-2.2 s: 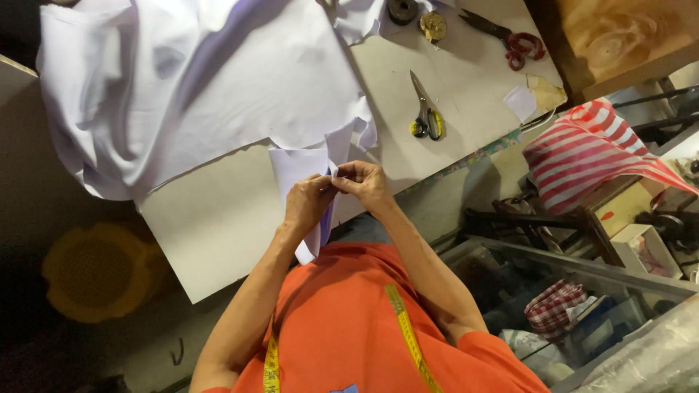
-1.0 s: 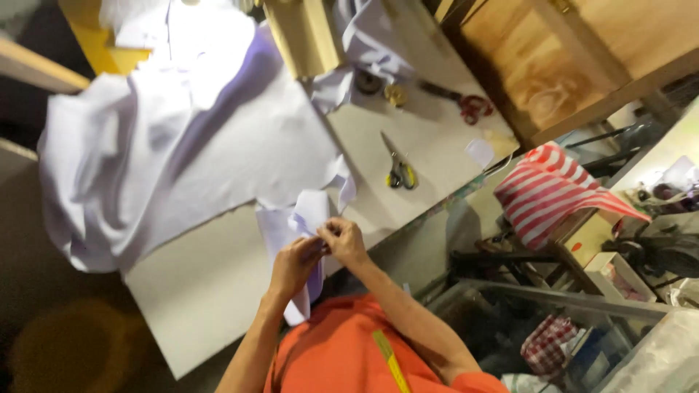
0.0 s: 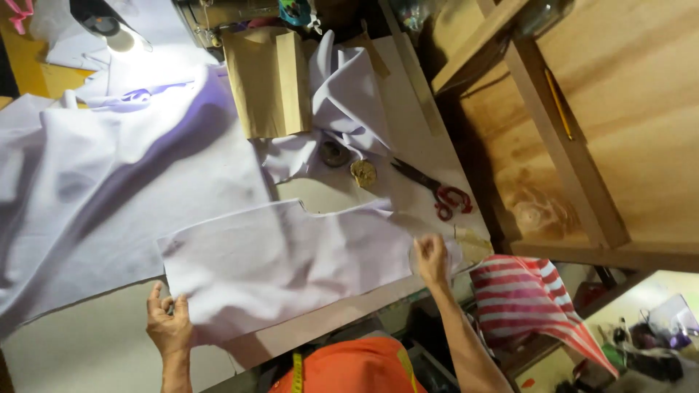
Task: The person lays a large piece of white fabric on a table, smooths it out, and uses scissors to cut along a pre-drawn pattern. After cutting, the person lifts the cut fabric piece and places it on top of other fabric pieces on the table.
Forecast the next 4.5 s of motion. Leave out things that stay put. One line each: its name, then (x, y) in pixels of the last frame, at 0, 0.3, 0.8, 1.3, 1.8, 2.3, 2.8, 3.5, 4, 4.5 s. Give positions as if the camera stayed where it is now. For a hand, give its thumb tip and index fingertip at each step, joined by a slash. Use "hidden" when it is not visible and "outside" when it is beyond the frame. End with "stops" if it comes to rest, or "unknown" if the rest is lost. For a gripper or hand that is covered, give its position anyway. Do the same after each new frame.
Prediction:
white cut fabric panel: (347, 96) (347, 96) (356, 65) (378, 49) (313, 127) (299, 180) (349, 187) (283, 173) (285, 263) (284, 269)
left hand: (180, 296)/(155, 284) (193, 311)/(161, 308) (207, 274)/(181, 264) (372, 167)/(321, 133) (271, 173)/(271, 151) (213, 202)/(182, 234) (321, 154)/(342, 139) (105, 217)/(100, 212) (170, 336)/(172, 332) (365, 281)/(363, 243)
right hand: (415, 241)/(422, 242) (372, 137)/(387, 125) (396, 28)/(391, 27) outside (423, 103)/(454, 35) (421, 126)/(423, 130) (380, 185)/(408, 155) (418, 184)/(411, 181) (392, 262)/(383, 262) (373, 271)/(370, 264)

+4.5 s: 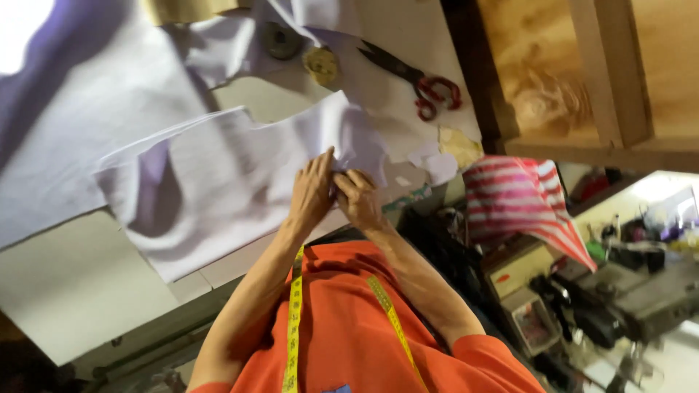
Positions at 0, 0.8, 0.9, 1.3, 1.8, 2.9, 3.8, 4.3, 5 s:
white cut fabric panel: (240, 186) (249, 168) (247, 168) (285, 158) (266, 167) (266, 174) (267, 160) (260, 166) (255, 179)
white cut fabric panel: (319, 15) (319, 15) (319, 15) (319, 15) outside outside (226, 29) stops
left hand: (336, 192)/(329, 150) (334, 163)/(334, 164) (335, 165)/(334, 168) (333, 49)/(334, 30) outside (143, 87)/(107, 77) (362, 179)/(367, 175) (363, 181)/(364, 171) (372, 190)/(371, 189)
right hand: (339, 182)/(336, 175) (373, 178)/(379, 179) (374, 179)/(381, 179) (378, 179)/(384, 178) (374, 179)/(383, 177) (368, 184)/(370, 191) (363, 180)/(368, 177) (384, 186)/(383, 187) (388, 170)/(389, 166)

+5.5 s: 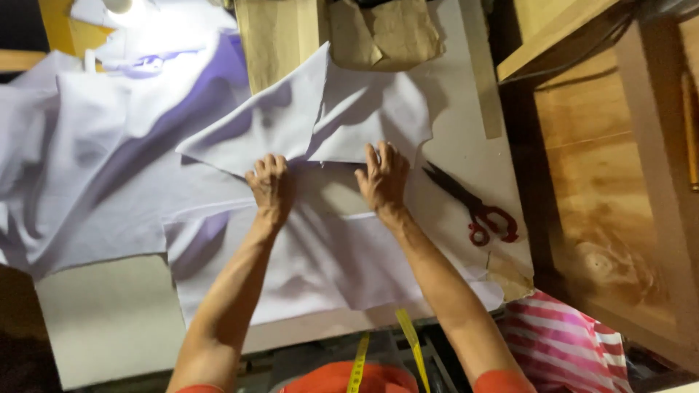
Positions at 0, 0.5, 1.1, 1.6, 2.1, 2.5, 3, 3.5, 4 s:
white cut fabric panel: (317, 120) (252, 146) (288, 270) (288, 273) (276, 275) (276, 276) (255, 279) (274, 278) (281, 268)
left hand: (284, 170)/(280, 165) (109, 128)/(114, 126) (204, 270)/(204, 266) (205, 296)/(206, 292) (180, 296)/(186, 294) (181, 291)/(186, 287) (123, 287)/(126, 269) (172, 288)/(172, 273) (204, 287)/(182, 289)
right hand: (360, 171)/(368, 146) (384, 152)/(376, 145) (398, 293)/(390, 287) (410, 298)/(400, 292) (399, 301)/(392, 299) (406, 294)/(400, 291) (432, 291)/(420, 286) (405, 298)/(401, 298) (348, 332)/(349, 328)

